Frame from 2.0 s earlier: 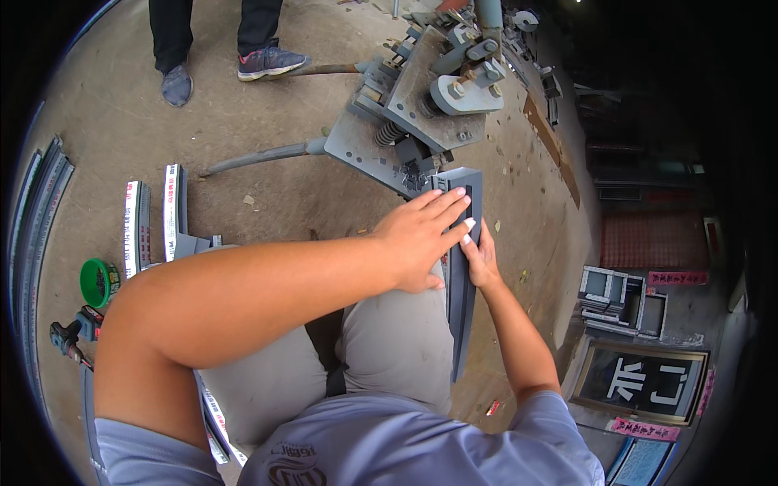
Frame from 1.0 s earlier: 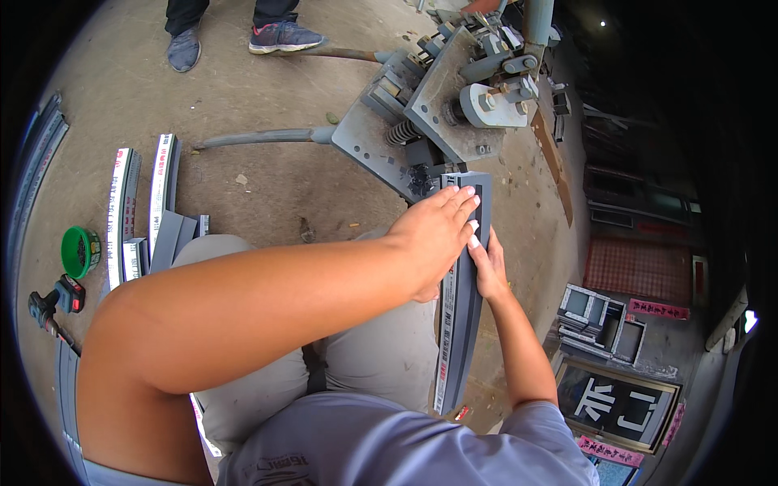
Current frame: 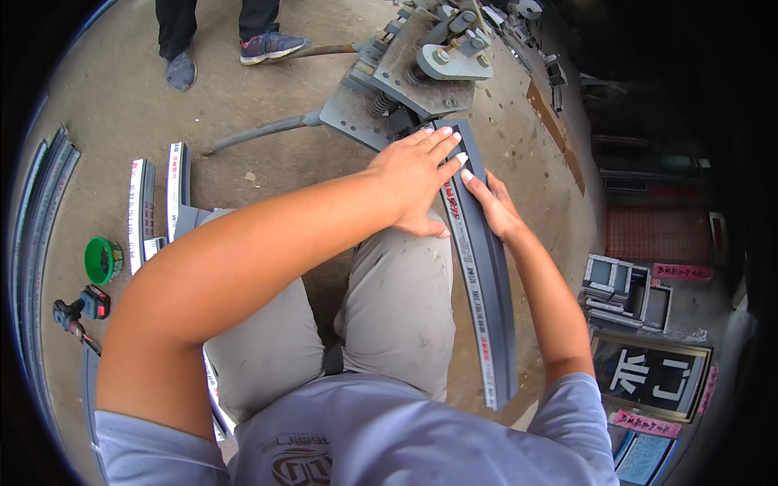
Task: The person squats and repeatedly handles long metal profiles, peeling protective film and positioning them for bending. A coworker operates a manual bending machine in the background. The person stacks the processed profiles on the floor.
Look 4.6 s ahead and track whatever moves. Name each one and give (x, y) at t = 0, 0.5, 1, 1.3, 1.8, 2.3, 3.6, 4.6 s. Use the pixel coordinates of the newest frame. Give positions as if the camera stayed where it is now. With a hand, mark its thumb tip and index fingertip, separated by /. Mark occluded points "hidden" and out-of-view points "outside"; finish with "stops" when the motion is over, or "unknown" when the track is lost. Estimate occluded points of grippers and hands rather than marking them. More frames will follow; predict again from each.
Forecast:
grey metal profile with printed film: (479, 249) (479, 301) (477, 310) (476, 313) (475, 310) (464, 254) (451, 241) (441, 216)
left hand: (443, 225)/(455, 154) (439, 269)/(460, 233) (437, 274)/(463, 247) (440, 276)/(465, 248) (437, 272)/(464, 244) (443, 259)/(482, 227) (453, 243)/(470, 210) (491, 282)/(533, 240)
right hand: (463, 174)/(462, 169) (472, 248)/(475, 234) (475, 261)/(472, 247) (475, 262)/(472, 248) (472, 258)/(469, 243) (458, 219)/(465, 193) (451, 213)/(444, 201) (457, 222)/(455, 203)

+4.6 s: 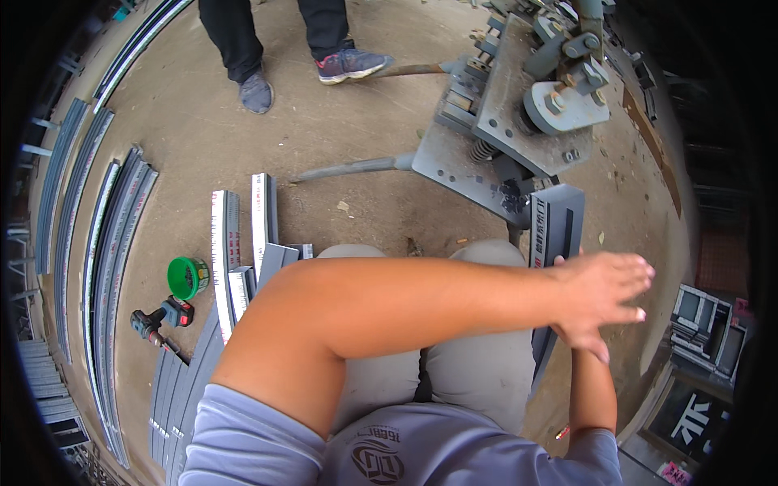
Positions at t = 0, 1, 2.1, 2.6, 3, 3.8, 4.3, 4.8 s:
grey metal profile with printed film: (553, 265) (577, 295) (579, 300) (578, 302) (579, 306) (626, 317) (650, 336) (607, 340)
left hand: (591, 347)/(638, 306) (456, 425)/(488, 400) (475, 396)/(516, 370) (499, 384)/(527, 354) (511, 366)/(532, 340) (520, 338)/(544, 322) (512, 337)/(529, 313) (509, 356)/(535, 328)
right hand: (568, 277)/(567, 249) (578, 250)/(575, 237) (576, 242)/(570, 233) (573, 237)/(568, 231) (570, 231)/(562, 225) (636, 361)/(640, 330) (668, 375)/(672, 338) (601, 344)/(624, 323)

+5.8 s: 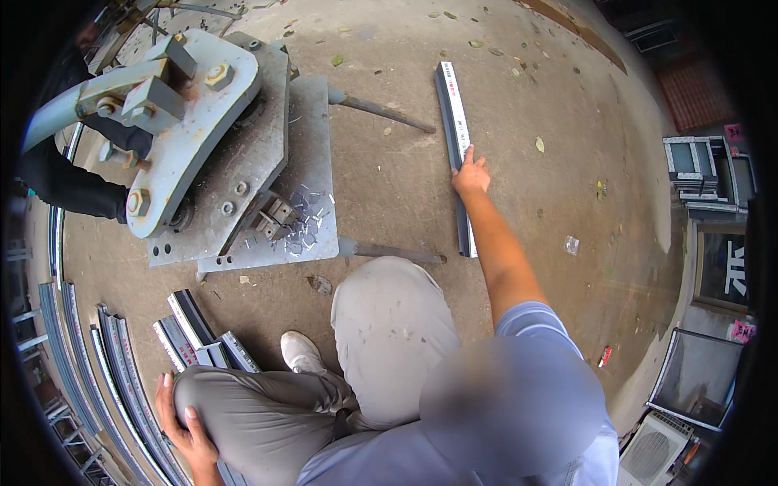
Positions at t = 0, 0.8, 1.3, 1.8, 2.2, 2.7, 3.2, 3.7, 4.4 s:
grey metal profile with printed film: (458, 152) (445, 140) stops
grey metal profile with printed film: hidden (242, 418) (268, 412) (205, 427) (182, 375) (190, 359) (211, 340) (214, 333) (219, 322)
left hand: (188, 406)/(168, 377) (221, 394)/(205, 383) (290, 423)/(255, 421) (230, 454)/(195, 461) (182, 435)/(143, 435) (165, 411)/(126, 394) (186, 406)/(152, 390) (195, 415)/(152, 398) (209, 422)/(165, 406)
right hand: (453, 170)/(476, 145) (498, 208)/(469, 194) (452, 227)/(463, 176) (409, 309)/(402, 266) (308, 380)/(285, 321) (337, 272)/(330, 272) (318, 245)/(335, 258) (301, 251)/(335, 263) (291, 228)/(329, 266)

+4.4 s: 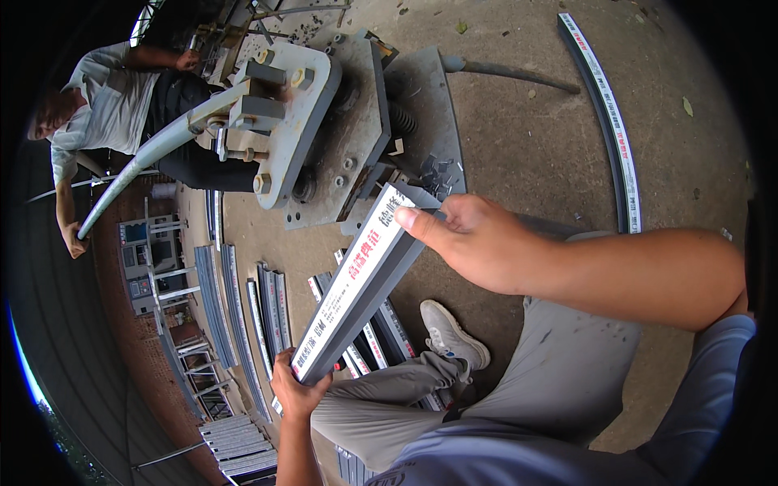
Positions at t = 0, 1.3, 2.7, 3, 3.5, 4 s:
grey metal profile with printed film: (350, 292) (353, 286) (340, 307) (312, 337) (287, 365) (315, 366)
left hand: (327, 371)/(292, 352) (330, 368)/(296, 347) (328, 357)/(297, 342) (291, 371)/(262, 369) (298, 424)/(258, 389) (317, 425)/(302, 383)
right hand: (402, 218)/(446, 253) (399, 211)/(448, 230) (408, 196)/(432, 224) (422, 261)/(420, 241) (380, 352)/(362, 276) (389, 318)/(369, 247)

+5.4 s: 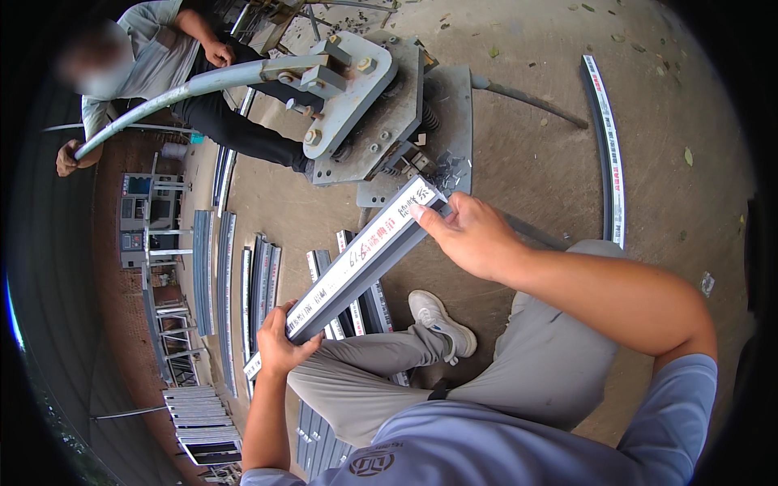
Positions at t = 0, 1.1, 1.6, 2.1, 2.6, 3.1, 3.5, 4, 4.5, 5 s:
grey metal profile with printed film: (346, 277) (354, 254) (353, 253) (355, 252) (353, 251) (348, 252) (346, 260) (316, 277) (231, 250) (212, 323)
left hand: (318, 335)/(292, 305) (319, 322)/(293, 296) (322, 319)/(296, 293) (323, 317)/(299, 291) (325, 315)/(300, 289) (325, 313)/(301, 286) (325, 307)/(301, 282) (306, 311)/(275, 284) (242, 317)/(203, 312) (182, 341)/(193, 314)
right hand: (413, 211)/(449, 229) (409, 195)/(444, 208) (413, 198)/(445, 205) (414, 191)/(444, 202) (415, 189)/(445, 195) (417, 184)/(445, 190) (421, 179)/(450, 175) (426, 213)/(435, 202) (408, 251)/(404, 202) (395, 326)/(391, 306)

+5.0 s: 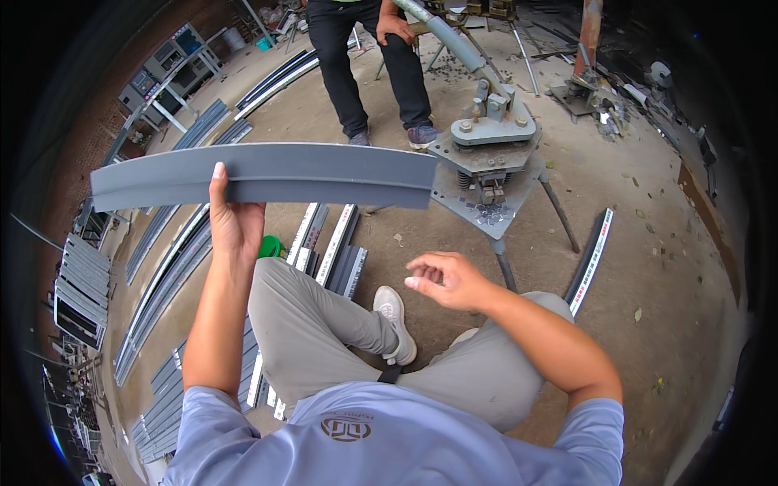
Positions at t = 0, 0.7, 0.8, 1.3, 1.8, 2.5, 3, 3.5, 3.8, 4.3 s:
grey metal profile with printed film: (255, 176) (329, 233) (331, 237) (333, 245) (343, 240) (395, 225) (405, 217) (409, 214) stops
left hand: (220, 165)/(237, 156) (251, 225)/(281, 219) (255, 235)/(283, 232) (303, 282)/(323, 280) (314, 275)/(306, 220) (340, 249)/(331, 210) (349, 245)/(340, 209) stops
right hand: (410, 284)/(410, 270) (426, 289)/(434, 212) (428, 288)/(434, 214) (448, 258)/(440, 241) (456, 237)/(445, 236) (475, 217)/(469, 255) (481, 214)/(481, 247) (480, 208)/(481, 236) (481, 204)/(481, 233) (486, 205)/(482, 231)

